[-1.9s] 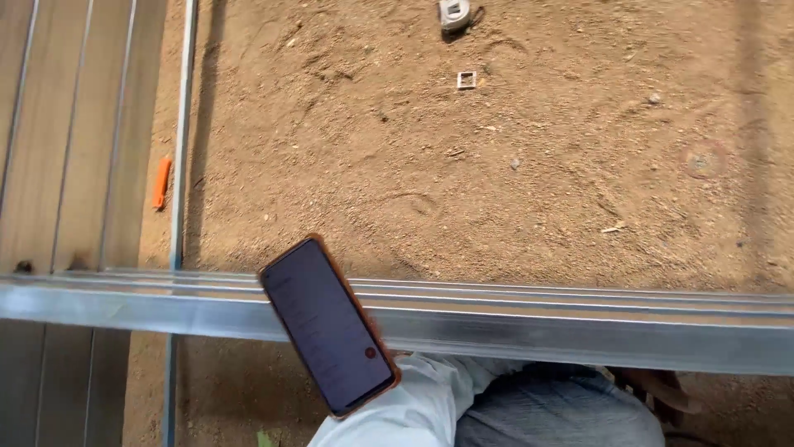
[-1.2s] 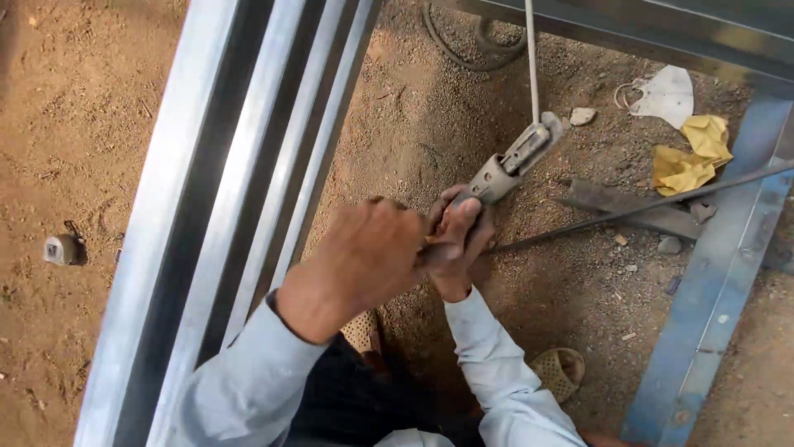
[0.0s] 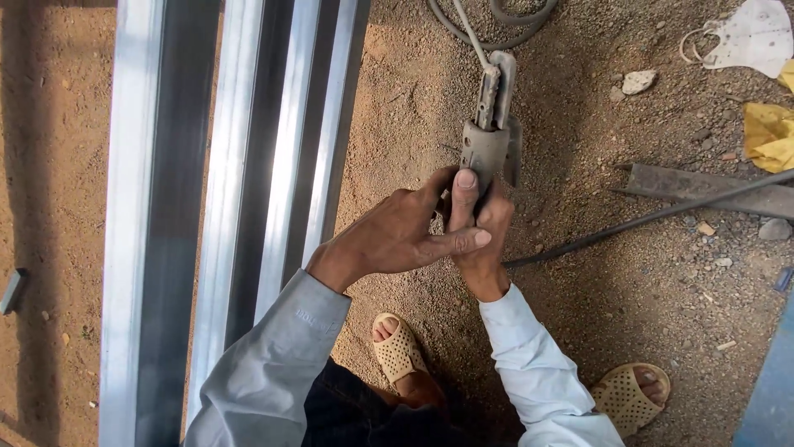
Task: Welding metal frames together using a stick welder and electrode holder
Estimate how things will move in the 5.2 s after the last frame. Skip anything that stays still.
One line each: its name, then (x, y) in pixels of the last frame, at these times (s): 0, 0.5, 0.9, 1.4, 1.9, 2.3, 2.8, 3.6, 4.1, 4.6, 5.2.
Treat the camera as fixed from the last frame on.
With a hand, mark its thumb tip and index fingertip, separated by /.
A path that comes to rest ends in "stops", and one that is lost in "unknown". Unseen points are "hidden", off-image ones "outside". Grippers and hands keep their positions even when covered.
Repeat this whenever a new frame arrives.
welding electrode holder with rod: (485, 147) (450, 86) (445, 79) (438, 74) stops
left hand: (489, 250)/(462, 172) (454, 197)/(444, 121) (449, 182)/(437, 113) (433, 175)/(426, 111) (431, 177)/(426, 111) (430, 174)/(423, 114) (429, 178)/(424, 112) (432, 176)/(430, 114) stops
right hand: (468, 173)/(457, 187) (432, 120)/(428, 134) (427, 114)/(425, 127) (412, 111)/(419, 121) (414, 112)/(419, 123) (410, 108)/(419, 112) (413, 111)/(419, 120) stops

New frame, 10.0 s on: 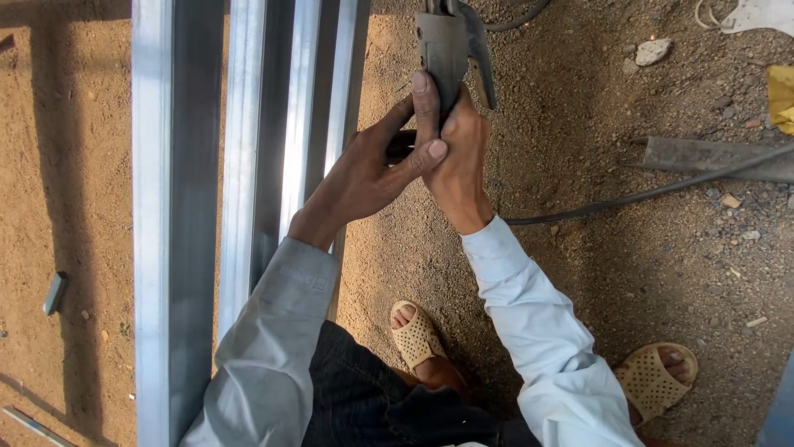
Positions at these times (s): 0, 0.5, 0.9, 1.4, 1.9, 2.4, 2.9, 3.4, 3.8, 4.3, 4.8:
welding electrode holder with rod: (443, 48) (447, 59) (444, 64) (443, 72) stops
left hand: (441, 150)/(442, 95) (445, 159)/(440, 98) (446, 164)/(442, 103) (448, 170)/(443, 107) (448, 174)/(446, 110) (447, 176)/(445, 107) (448, 174)/(448, 117) (446, 174)/(444, 109) (447, 176)/(443, 109) (446, 176)/(450, 112) (447, 175)/(443, 111)
right hand: (416, 89)/(422, 97) (420, 98)/(424, 109) (416, 105)/(425, 113) (418, 110)/(427, 120) (419, 117)/(428, 127) (421, 115)/(428, 123) (416, 114)/(426, 126) stops

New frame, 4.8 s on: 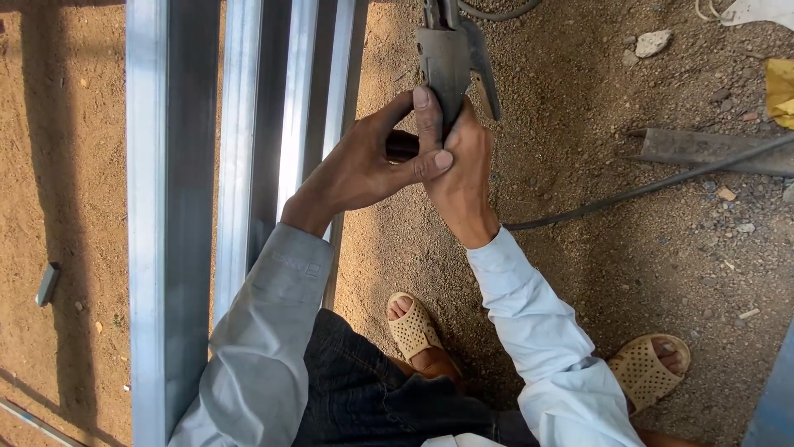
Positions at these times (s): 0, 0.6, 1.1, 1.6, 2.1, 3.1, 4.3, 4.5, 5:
welding electrode holder with rod: (444, 62) (443, 61) (439, 57) (443, 59) (445, 61) (460, 87) hidden hidden hidden
left hand: (447, 160)/(443, 96) (446, 161)/(442, 96) (446, 156)/(447, 99) (445, 158)/(443, 96) (447, 158)/(445, 94) (452, 187)/(444, 107) (497, 292)/(493, 299) (579, 375)/(551, 370) outside
right hand: (418, 101)/(425, 118) (417, 101)/(425, 111) (415, 98)/(424, 110) (417, 98)/(424, 112) (419, 101)/(426, 109) (441, 122)/(436, 145) outside/(771, 91) unknown

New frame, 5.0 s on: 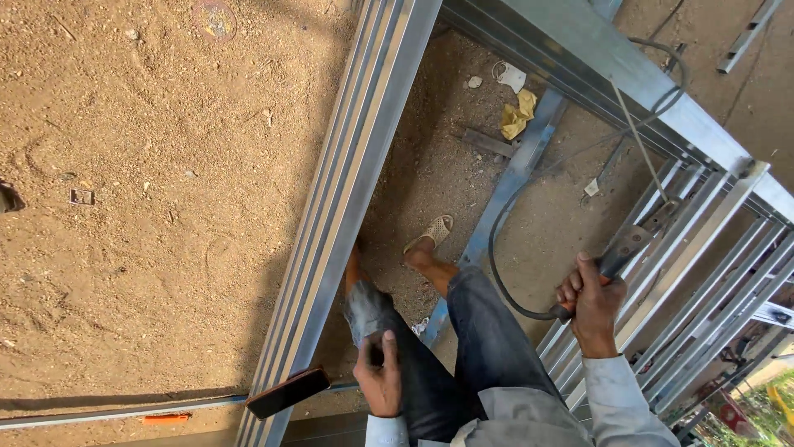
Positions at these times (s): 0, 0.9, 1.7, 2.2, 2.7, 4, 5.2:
welding electrode holder with rod: (624, 248) (594, 261) (633, 254) outside outside (427, 336) (352, 62)
smartphone in orange case: (288, 392) (295, 376) outside outside hidden hidden hidden
left hand: (386, 341)/(389, 342) (276, 408)/(278, 424) outside outside outside outside outside
right hand: (578, 253)/(584, 284) (564, 258)/(582, 282) (582, 222)/(602, 259) outside/(190, 44) (309, 25)/(397, 71) (373, 337)/(359, 352) (330, 60)/(365, 77)

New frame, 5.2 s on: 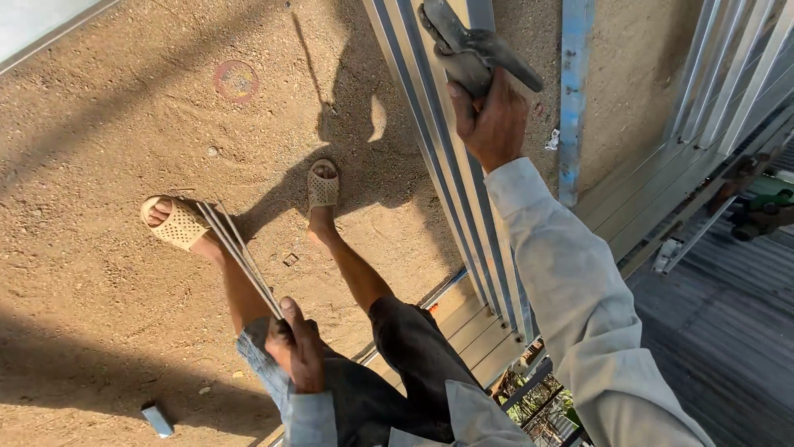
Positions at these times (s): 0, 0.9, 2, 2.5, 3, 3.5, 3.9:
welding electrode holder with rod: (466, 65) (474, 63) (385, 80) (382, 77) stops
bunch of spare welding rods: (248, 271) (474, 246) (441, 240) (443, 238) (448, 233) (453, 230) (457, 227)
left hand: (283, 305)/(294, 323) (412, 234)/(388, 242) (438, 235)/(425, 227) (439, 231)/(426, 223) (442, 223)/(424, 220) (445, 219)/(428, 218) (442, 217)/(429, 215)
right hand: (453, 85)/(482, 62) (449, 86)/(485, 64) (368, 99)/(390, 101) (365, 97)/(388, 97) (361, 91)/(388, 95) (365, 95)/(390, 94) (362, 93)/(391, 85)

